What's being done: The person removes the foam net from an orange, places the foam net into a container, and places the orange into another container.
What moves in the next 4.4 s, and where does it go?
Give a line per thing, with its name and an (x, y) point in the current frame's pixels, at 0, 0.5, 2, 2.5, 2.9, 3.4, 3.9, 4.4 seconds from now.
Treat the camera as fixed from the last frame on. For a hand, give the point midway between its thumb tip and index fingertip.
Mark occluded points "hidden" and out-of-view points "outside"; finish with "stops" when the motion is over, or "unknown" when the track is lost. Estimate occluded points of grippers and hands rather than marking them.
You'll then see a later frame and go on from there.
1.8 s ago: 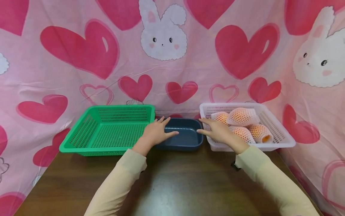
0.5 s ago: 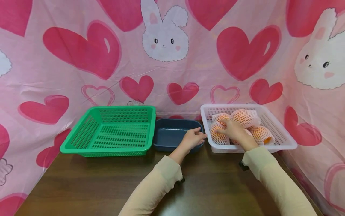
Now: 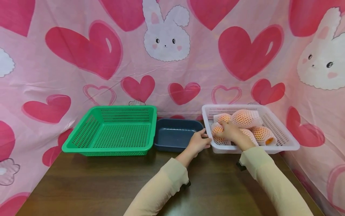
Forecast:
orange: (219, 132) (218, 131) (221, 128) (221, 128) (220, 128) (214, 129) (208, 133) (198, 144)
white foam net: (219, 133) (218, 133) (221, 130) (221, 129) (220, 129) (214, 130) (207, 133) (197, 146)
left hand: (210, 134) (211, 135) (210, 137) (209, 138) (204, 141) (197, 148) (185, 154) (176, 156)
right hand: (218, 128) (218, 131) (221, 129) (220, 128) (219, 127) (212, 129) (206, 133) (195, 145)

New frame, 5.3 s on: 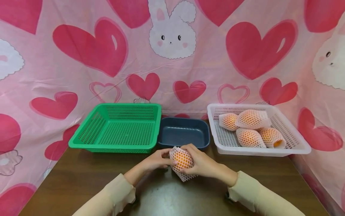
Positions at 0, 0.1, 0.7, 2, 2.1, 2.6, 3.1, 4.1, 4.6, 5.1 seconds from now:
orange: (182, 161) (181, 161) (179, 163) (183, 169) (183, 169) (183, 170) (182, 173) (181, 176) (175, 171) (170, 170)
left hand: (177, 157) (177, 157) (178, 157) (181, 163) (181, 162) (181, 159) (181, 166) (181, 166) (177, 162) (175, 162)
right hand: (180, 162) (179, 162) (179, 161) (183, 161) (183, 163) (184, 160) (183, 166) (184, 167) (182, 168) (178, 168)

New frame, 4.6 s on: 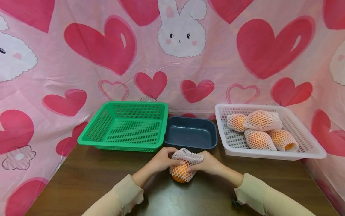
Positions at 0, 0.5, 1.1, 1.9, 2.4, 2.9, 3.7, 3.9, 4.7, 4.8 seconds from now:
orange: (181, 172) (176, 170) (173, 169) (174, 169) (174, 168) (174, 168) (174, 167) (173, 167) (164, 161) (162, 159)
white foam net: (185, 164) (182, 162) (181, 158) (185, 136) (189, 128) (183, 131) stops
left hand: (183, 162) (181, 163) (180, 169) (179, 170) (180, 169) (180, 168) (180, 168) (180, 166) (169, 158) (167, 155)
right hand: (188, 169) (184, 168) (182, 161) (189, 135) (193, 128) (187, 133) (195, 130) (195, 130) (183, 128) (179, 130)

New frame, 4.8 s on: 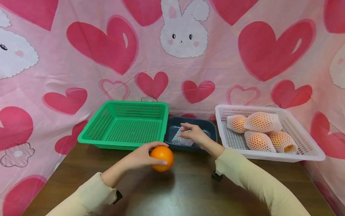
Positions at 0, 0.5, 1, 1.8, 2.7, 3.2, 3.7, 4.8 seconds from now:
orange: (162, 158) (147, 146) (133, 135) (114, 128) (109, 133) (109, 134) (105, 137) (105, 137)
left hand: (167, 155) (152, 141) (137, 129) (116, 124) (109, 134) (107, 133) (107, 128) (136, 118)
right hand: (179, 130) (165, 134) (164, 134) (163, 134) (163, 134) (163, 135) (164, 134) (183, 121)

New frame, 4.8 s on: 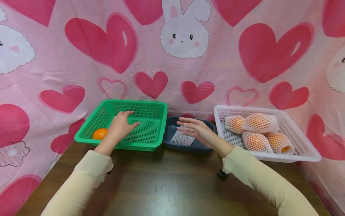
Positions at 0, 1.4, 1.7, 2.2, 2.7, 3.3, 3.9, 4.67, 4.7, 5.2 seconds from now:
orange: (258, 122) (258, 122) (259, 123) (259, 123) (255, 123) (256, 122) (251, 121) (238, 125) (237, 125) (222, 130)
white foam net: (260, 123) (260, 123) (258, 123) (257, 123) (253, 123) (254, 122) (250, 121) (236, 125) (235, 125) (221, 130)
left hand: (135, 118) (196, 126) (204, 129) (219, 135) (222, 139) (223, 141) (224, 140) (221, 140) (221, 140) (208, 135)
right hand: (183, 121) (251, 119) (258, 118) (257, 120) (254, 122) (256, 122) (250, 121) (236, 125) (235, 125) (220, 131)

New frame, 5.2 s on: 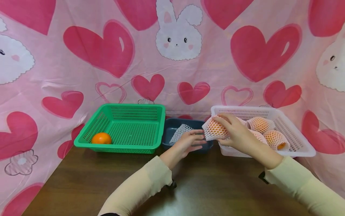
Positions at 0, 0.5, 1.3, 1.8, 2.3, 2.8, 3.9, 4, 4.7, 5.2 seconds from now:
orange: (217, 128) (203, 140) (189, 164) (186, 169) (186, 168) (185, 170) (183, 171) stops
white foam net: (216, 128) (202, 141) (188, 166) (185, 171) (186, 170) (186, 171) (184, 171) (183, 170) (183, 168) (183, 171)
left hand: (205, 134) (192, 137) (185, 157) (186, 165) (184, 167) (186, 165) (184, 162) stops
right hand: (216, 130) (201, 145) (187, 170) (186, 175) (194, 168) (195, 170) (194, 166) (193, 166) (187, 163) (187, 166)

